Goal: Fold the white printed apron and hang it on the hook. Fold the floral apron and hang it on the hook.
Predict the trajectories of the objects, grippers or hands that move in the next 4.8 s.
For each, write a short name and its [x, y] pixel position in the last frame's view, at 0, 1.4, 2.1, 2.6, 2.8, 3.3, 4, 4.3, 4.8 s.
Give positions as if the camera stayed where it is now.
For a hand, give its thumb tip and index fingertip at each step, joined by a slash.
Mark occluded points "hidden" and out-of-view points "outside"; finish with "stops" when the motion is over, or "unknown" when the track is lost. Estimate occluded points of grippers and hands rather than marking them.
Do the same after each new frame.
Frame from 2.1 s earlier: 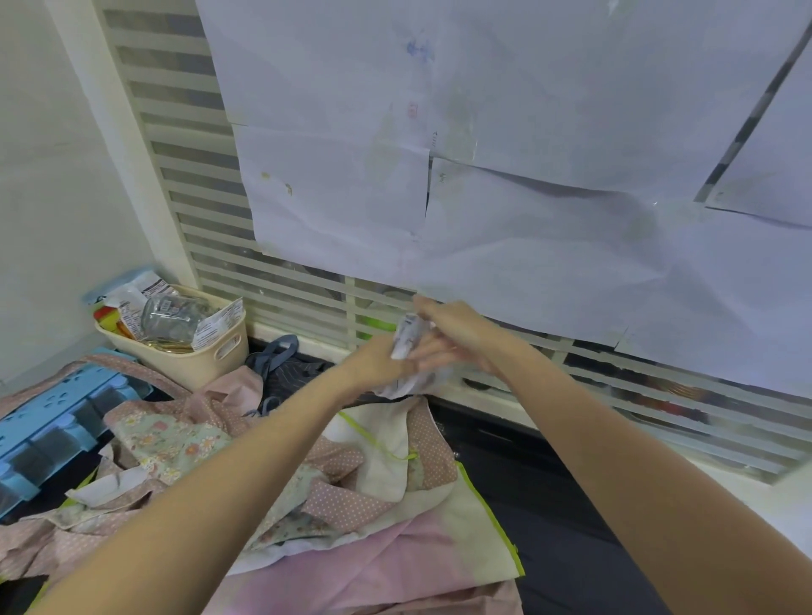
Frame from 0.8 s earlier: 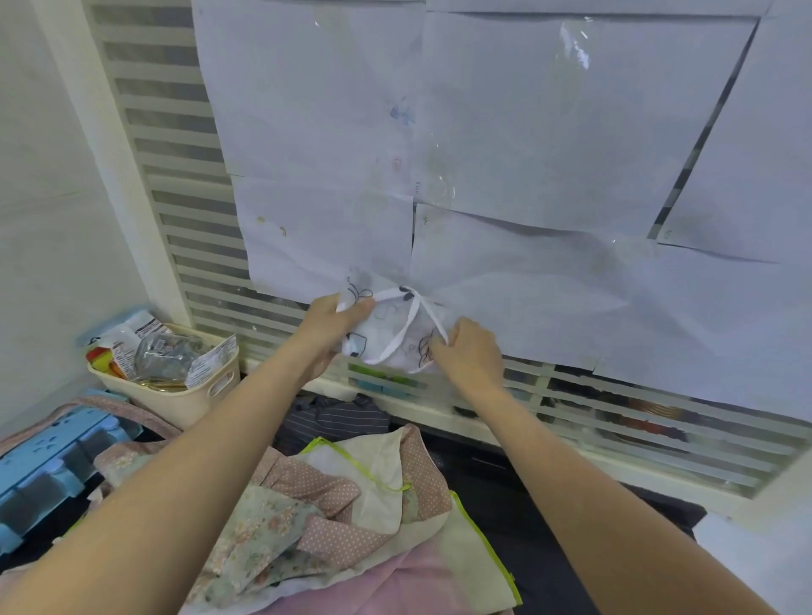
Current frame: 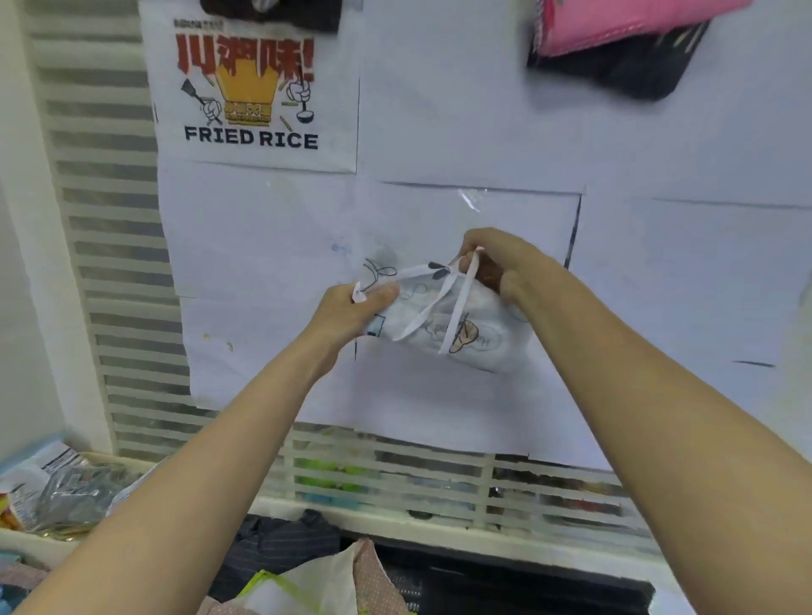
white printed apron: [434, 311] outside outside outside stops
floral apron with pink dotted trim: [332, 586] [332, 586] [332, 586] [332, 586] [332, 586] outside [305, 478] [367, 492] [391, 541]
left hand: [396, 287]/[394, 300] outside outside outside [506, 169]/[515, 139] outside/[221, 603] [232, 421]/[219, 432] [316, 413]/[313, 426] [330, 489]/[316, 440]
right hand: [465, 256]/[472, 248] outside outside outside [540, 156]/[518, 148] outside [436, 271]/[431, 270] [487, 319]/[505, 269] [369, 381]/[399, 394]

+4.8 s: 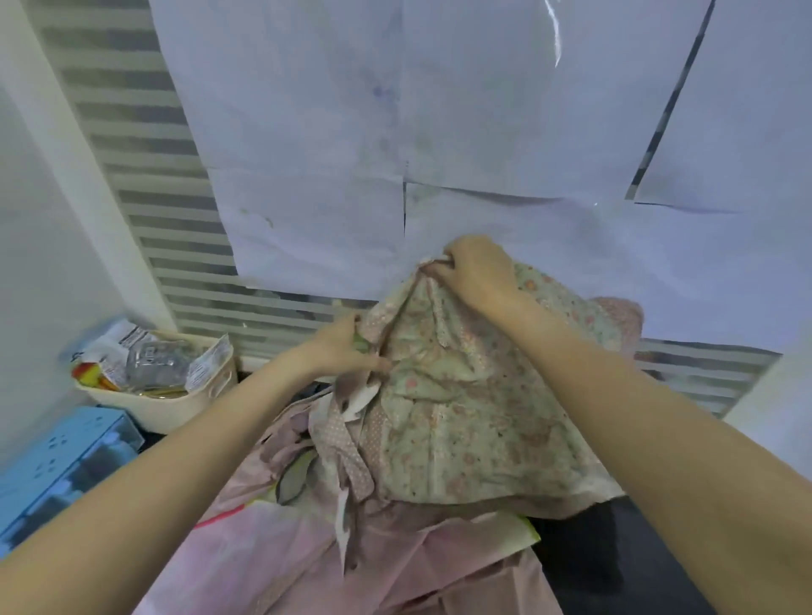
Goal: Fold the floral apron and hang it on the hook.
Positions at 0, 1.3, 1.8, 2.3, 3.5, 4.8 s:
floral apron with pink dotted trim: [457, 406] [427, 422] [471, 350] [304, 367] [428, 542] [363, 528]
left hand: [390, 364]/[368, 322] [429, 251]/[422, 236] [413, 228]/[404, 226] [312, 75]/[304, 77] [346, 404]/[361, 387] [117, 538]/[143, 518]
right hand: [422, 261]/[456, 273] [484, 150]/[505, 156] [550, 29]/[572, 69] [427, 191]/[461, 192] [411, 500]/[416, 508] [175, 452]/[147, 422]

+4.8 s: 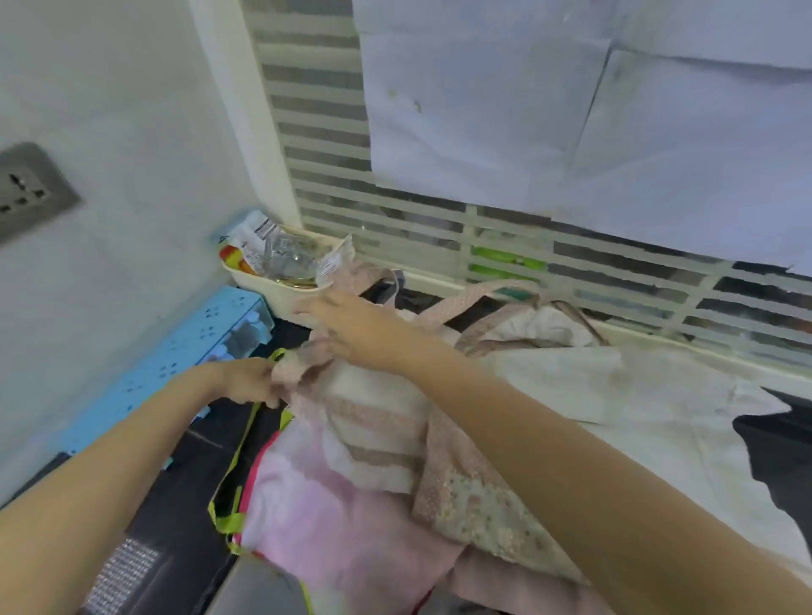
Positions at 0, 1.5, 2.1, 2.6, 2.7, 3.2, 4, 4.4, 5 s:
floral apron with pink dotted trim: [507, 437] [513, 445] [517, 455] [529, 452] [535, 450] [535, 437] [536, 456] [545, 467] [562, 456]
left hand: [272, 402]/[287, 391] [433, 376]/[422, 370] [464, 533]/[509, 467] [542, 337]/[564, 315] [552, 341]/[551, 331] [554, 303]/[542, 302] [492, 399]/[493, 404] [563, 402]/[559, 394] [572, 424]/[565, 378]
right hand: [329, 336]/[303, 304] [606, 528]/[595, 515] [612, 572]/[608, 480] [624, 345]/[623, 341] [625, 369]/[630, 370] [595, 380]/[583, 344] [728, 447]/[707, 434] [683, 431]/[690, 447] [753, 344]/[759, 329]

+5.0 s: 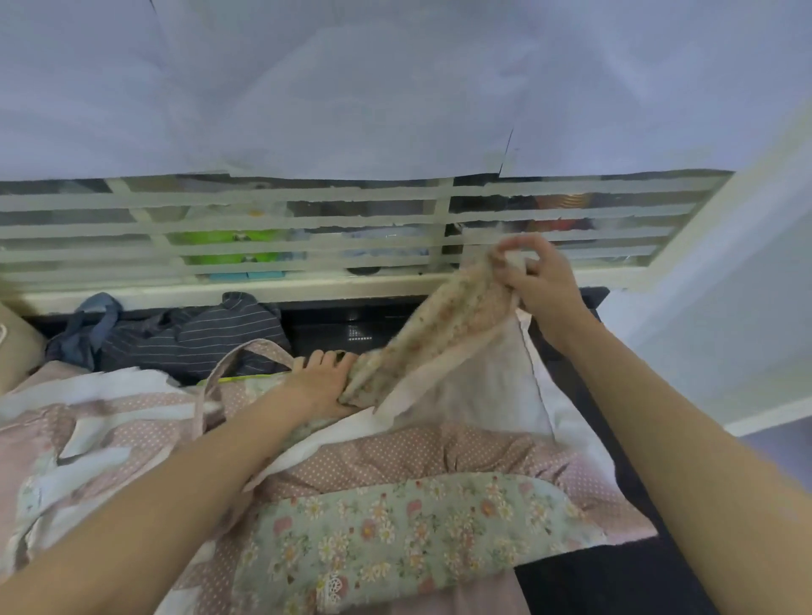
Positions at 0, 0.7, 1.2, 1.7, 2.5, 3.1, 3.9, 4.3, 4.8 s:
floral apron with pink dotted trim: [349, 463] [351, 478] [349, 486] [334, 486] [316, 496] [298, 521] [313, 512] [315, 509] [322, 503]
left hand: [368, 408]/[356, 353] [363, 456]/[356, 430] [340, 402]/[349, 389] [182, 337]/[159, 273] [261, 413]/[260, 371] [137, 526]/[103, 538] [323, 387]/[285, 334] [214, 387]/[222, 373] [285, 471]/[309, 445]
right hand: [495, 269]/[494, 252] [516, 357]/[504, 338] [493, 371]/[486, 339] [439, 455]/[434, 377] [343, 430]/[342, 349] [175, 478]/[192, 482] [321, 352]/[330, 359] [517, 345]/[497, 353] [450, 438]/[442, 400]

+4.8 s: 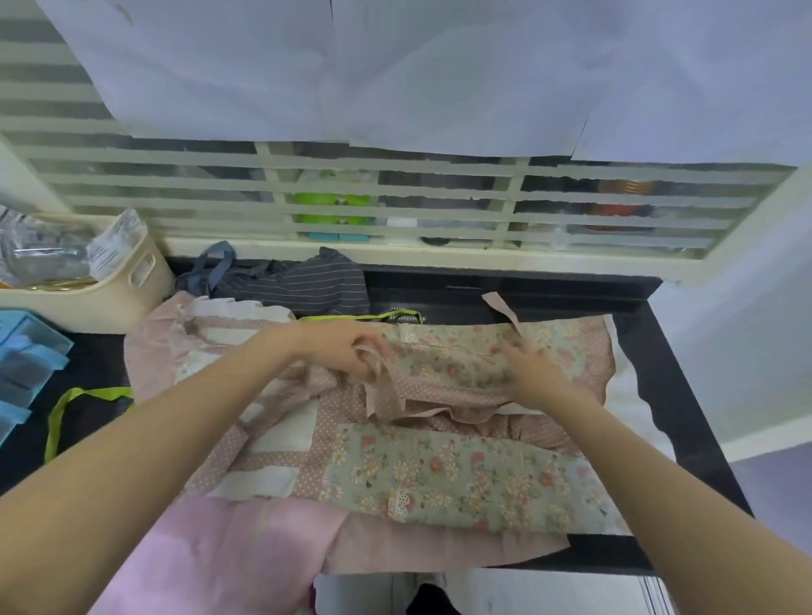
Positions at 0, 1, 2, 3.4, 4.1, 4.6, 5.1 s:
floral apron with pink dotted trim: [393, 418] [398, 411] [403, 413] [418, 410] [416, 387] [424, 378] [409, 371]
left hand: [373, 379]/[392, 364] [348, 393]/[355, 356] [366, 336]/[364, 328] [359, 447]/[366, 434] [351, 414]/[354, 415] [208, 318]/[189, 323] [199, 330]/[211, 337]
right hand: [503, 385]/[498, 355] [550, 364]/[554, 366] [521, 345]/[514, 337] [566, 460]/[549, 434] [543, 440]/[542, 416] [291, 352]/[281, 333] [300, 358]/[306, 325]

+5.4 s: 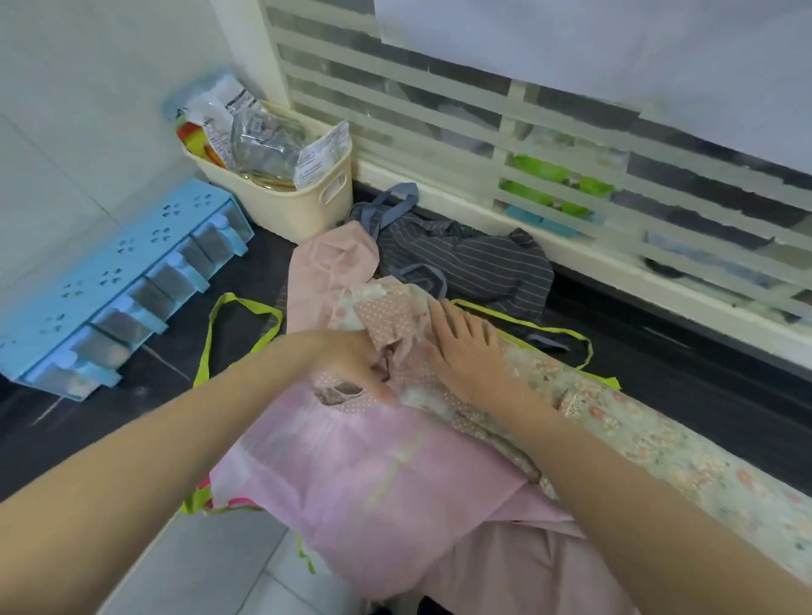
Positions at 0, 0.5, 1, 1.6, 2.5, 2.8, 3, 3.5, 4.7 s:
floral apron with pink dotted trim: [558, 418] [555, 426] [563, 430] [557, 430] [515, 419] [525, 403] [545, 418] [552, 445] [647, 522]
left hand: [402, 404]/[401, 366] [289, 271]/[301, 261] [345, 305]/[333, 316] [270, 316]/[292, 283] [465, 326]/[488, 282] [559, 496]/[599, 427] [603, 498]/[625, 450] [577, 507]/[575, 491] outside
right hand: [424, 330]/[434, 314] [414, 364]/[422, 308] [379, 407]/[364, 349] [354, 370]/[324, 350] [530, 346]/[538, 308] [613, 488]/[633, 442] [679, 555]/[681, 510] [705, 582]/[726, 586] [805, 565]/[765, 535]

